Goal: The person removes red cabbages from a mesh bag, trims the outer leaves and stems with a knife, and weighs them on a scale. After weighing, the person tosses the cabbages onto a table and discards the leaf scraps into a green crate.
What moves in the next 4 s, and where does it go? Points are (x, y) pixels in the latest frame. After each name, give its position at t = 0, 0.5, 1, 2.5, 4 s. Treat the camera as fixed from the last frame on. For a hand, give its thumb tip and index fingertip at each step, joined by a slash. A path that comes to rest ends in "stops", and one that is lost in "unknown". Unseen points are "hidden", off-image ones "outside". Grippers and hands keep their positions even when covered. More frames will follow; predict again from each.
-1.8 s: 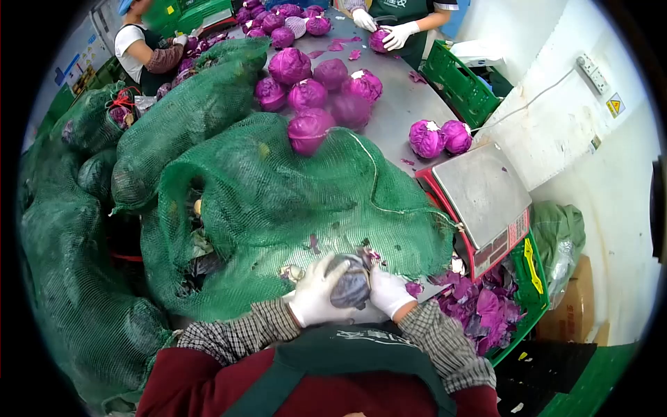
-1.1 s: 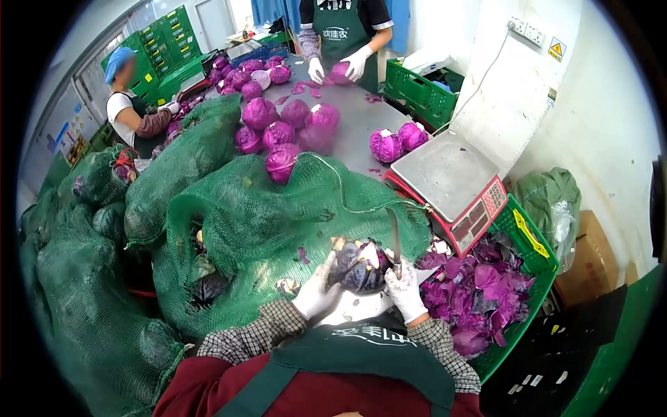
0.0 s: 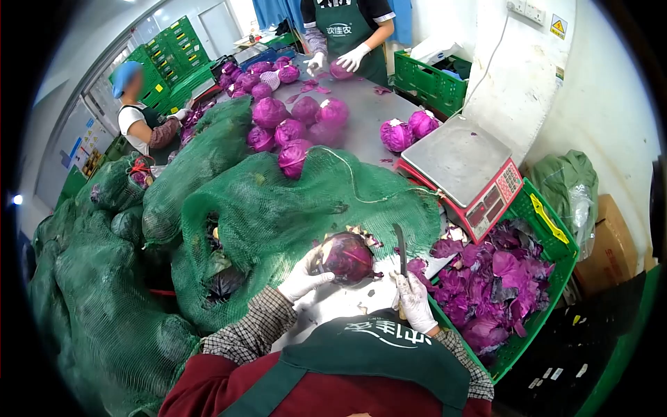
red cabbage with dark, blemished leaves: (346, 259) (348, 260) (317, 269) hidden hidden
curved knife with wooden handle: (402, 261) (387, 259) (381, 243) hidden (350, 272)
open green mesh bag: (297, 229) (297, 229) (297, 229) (297, 229) (274, 228)
left hand: (333, 277)/(330, 245) (338, 275)/(333, 246) (288, 286)/(304, 241) outside/(184, 412) (303, 227)/(297, 223)
right hand: (399, 293)/(393, 273) (383, 281)/(379, 269) (365, 285)/(364, 264) (231, 402)/(234, 393) (346, 303)/(344, 296)

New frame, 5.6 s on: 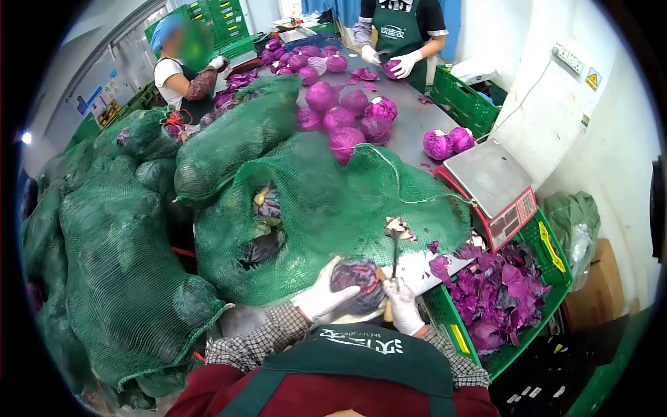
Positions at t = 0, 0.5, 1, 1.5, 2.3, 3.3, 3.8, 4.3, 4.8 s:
round red cabbage: (356, 287) (401, 263) (403, 255) (392, 259) (422, 262) (395, 254) (421, 255) (422, 255) (412, 260)
curved knife with wooden handle: (394, 267) (424, 272) (422, 277) (415, 257) (540, 260) hidden hidden (438, 254) (439, 240)
grey-purple outer cabbage leaf: hidden hidden hidden hidden (504, 300) (508, 313) stops
dark purple cabbage leaf: hidden hidden hidden hidden hidden (436, 259) (472, 277) hidden hidden
left hand: (353, 290)/(336, 259) (407, 282)/(396, 230) (410, 272)/(398, 227) (393, 285)/(383, 238) (429, 285)/(427, 237) (399, 268)/(378, 232) (428, 281)/(428, 233) (432, 275)/(424, 231) (421, 282)/(410, 239)
right hand: (383, 287)/(380, 284) (419, 291)/(422, 283) (420, 289)/(422, 287) (410, 277)/(410, 269) (527, 278)/(531, 271) (459, 266)/(461, 262) (482, 276)/(489, 264) (436, 272)/(438, 259) (441, 265)/(443, 247)

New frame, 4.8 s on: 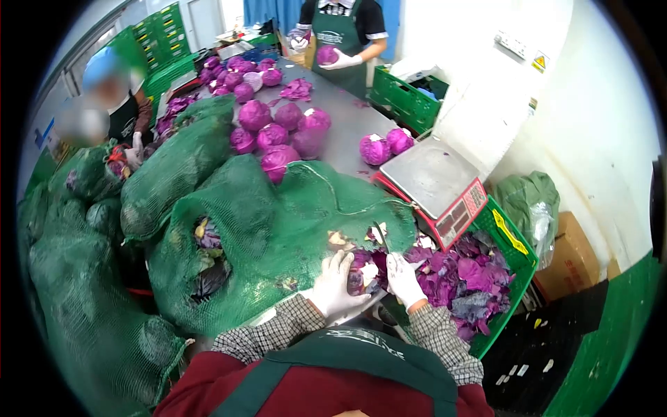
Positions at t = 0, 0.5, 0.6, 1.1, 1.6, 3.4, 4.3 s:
round red cabbage: (354, 275) (337, 284) (333, 289) (340, 284) (336, 280) (340, 277) (359, 266)
curved knife with wooden handle: (385, 248) (371, 249) (365, 254) (357, 260) (348, 268) hidden (388, 251)
purple cabbage leaf: (379, 265) (364, 263) (355, 270) (467, 268) hidden hidden hidden
left hand: (367, 296)/(350, 255) (347, 304)/(317, 264) (349, 304)/(320, 261) (349, 303)/(335, 263) (345, 291)/(337, 258) (347, 260)/(342, 256) (370, 262)/(364, 252)
right hand: (390, 272)/(389, 255) (374, 278)/(371, 259) (367, 282)/(365, 269) (483, 276)/(483, 277) (346, 294)/(350, 268) (425, 281)/(436, 261) (382, 269)/(379, 261)

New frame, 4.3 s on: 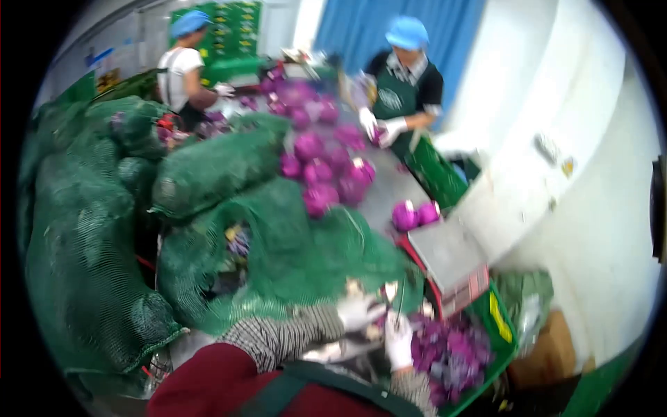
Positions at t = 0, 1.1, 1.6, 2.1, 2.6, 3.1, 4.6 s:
round red cabbage: (369, 315) (371, 310) (368, 314) (361, 321) (387, 317) (400, 320) (357, 311)
curved knife with wooden handle: (399, 309) hidden hidden hidden (489, 349) (411, 314) hidden
left hand: (381, 314)/(376, 304) (380, 290)/(369, 293) (366, 292)/(363, 292) (368, 321)/(348, 300) (383, 335)/(386, 292) (401, 339)/(413, 297) (348, 324)/(356, 290)
right hand: (389, 323)/(389, 315) (382, 322)/(399, 306) (393, 323)/(399, 311) (398, 333)/(407, 319) (475, 358)/(487, 353) (410, 328)/(414, 324) (436, 343)/(436, 342)

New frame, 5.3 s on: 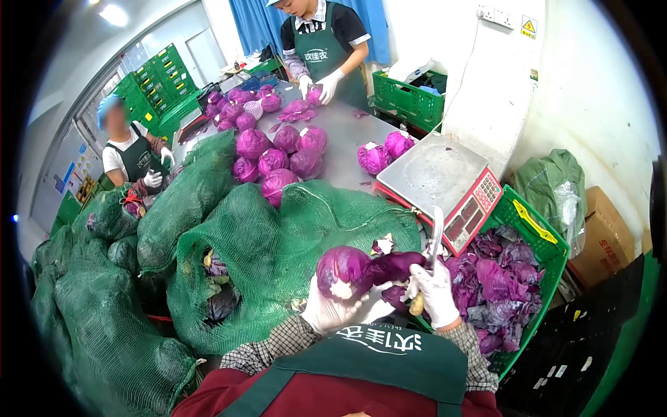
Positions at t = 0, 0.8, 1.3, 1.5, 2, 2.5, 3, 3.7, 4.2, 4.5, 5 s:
round red cabbage: (343, 274) (366, 281) (372, 271) (373, 269) (344, 283) (361, 278) (359, 271) (354, 270) (362, 270) (362, 268) (350, 269)
curved knife with wooden handle: (432, 250) (388, 264) (384, 262) hidden hidden hidden hidden (371, 272) (382, 265) (360, 267) (386, 261)
left hand: (325, 263)/(366, 269) (370, 307)/(358, 253) (386, 292)/(364, 249) (390, 288)/(369, 247) (347, 307)/(327, 267) (370, 301)/(347, 255) (364, 289)/(341, 251) (367, 287)/(339, 252) (376, 289)/(352, 261) (368, 279)/(351, 255) (356, 270)/(333, 265)
right hand: (413, 269)/(415, 262) (382, 277)/(386, 259) (392, 281)/(396, 265) (395, 279)/(398, 266) (431, 278)/(427, 287) (408, 279)/(408, 260) (383, 290)/(385, 284) (365, 287)/(370, 277) (381, 284)/(384, 284) (350, 300)/(349, 282) (370, 277)/(378, 262)

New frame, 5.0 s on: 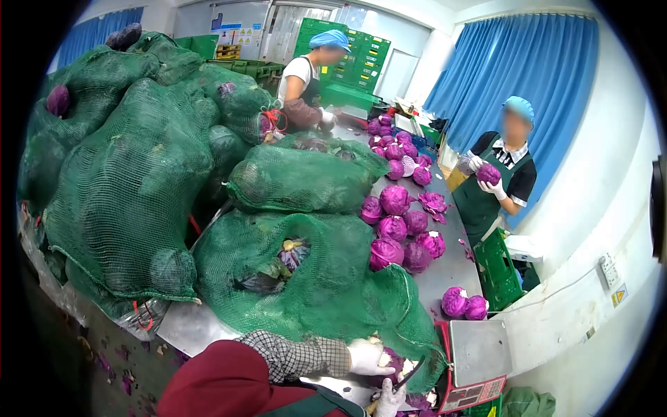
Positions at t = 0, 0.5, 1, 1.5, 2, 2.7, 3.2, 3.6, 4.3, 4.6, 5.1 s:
round red cabbage: (385, 366) (380, 365) (367, 368) (366, 370) (369, 371) (360, 363) (358, 356) (355, 351) (343, 363) (345, 366) (352, 360)
curved knife with wooden handle: (404, 379) (403, 378) (396, 375) (395, 378) (400, 378) (394, 372) (394, 367) (376, 367) (408, 379) (368, 370) (369, 368)
left hand: (391, 372)/(373, 350) (381, 370)/(367, 363) (358, 378)/(334, 370) (355, 382)/(335, 373) (358, 384)/(340, 378) (341, 372)/(346, 334) (357, 383)/(367, 336) (362, 354)/(360, 330) (332, 385)/(357, 354) (337, 387)/(361, 352) (345, 380)/(364, 342)
right hand: (386, 380)/(397, 373) (386, 381)/(397, 372) (380, 382)/(389, 370) (374, 380)/(384, 368) (379, 385)/(392, 373) (379, 380)/(377, 381) (376, 377)/(378, 372) (355, 369)/(375, 356) (390, 382)/(400, 377) (352, 381)/(360, 370) (351, 379)/(367, 363)

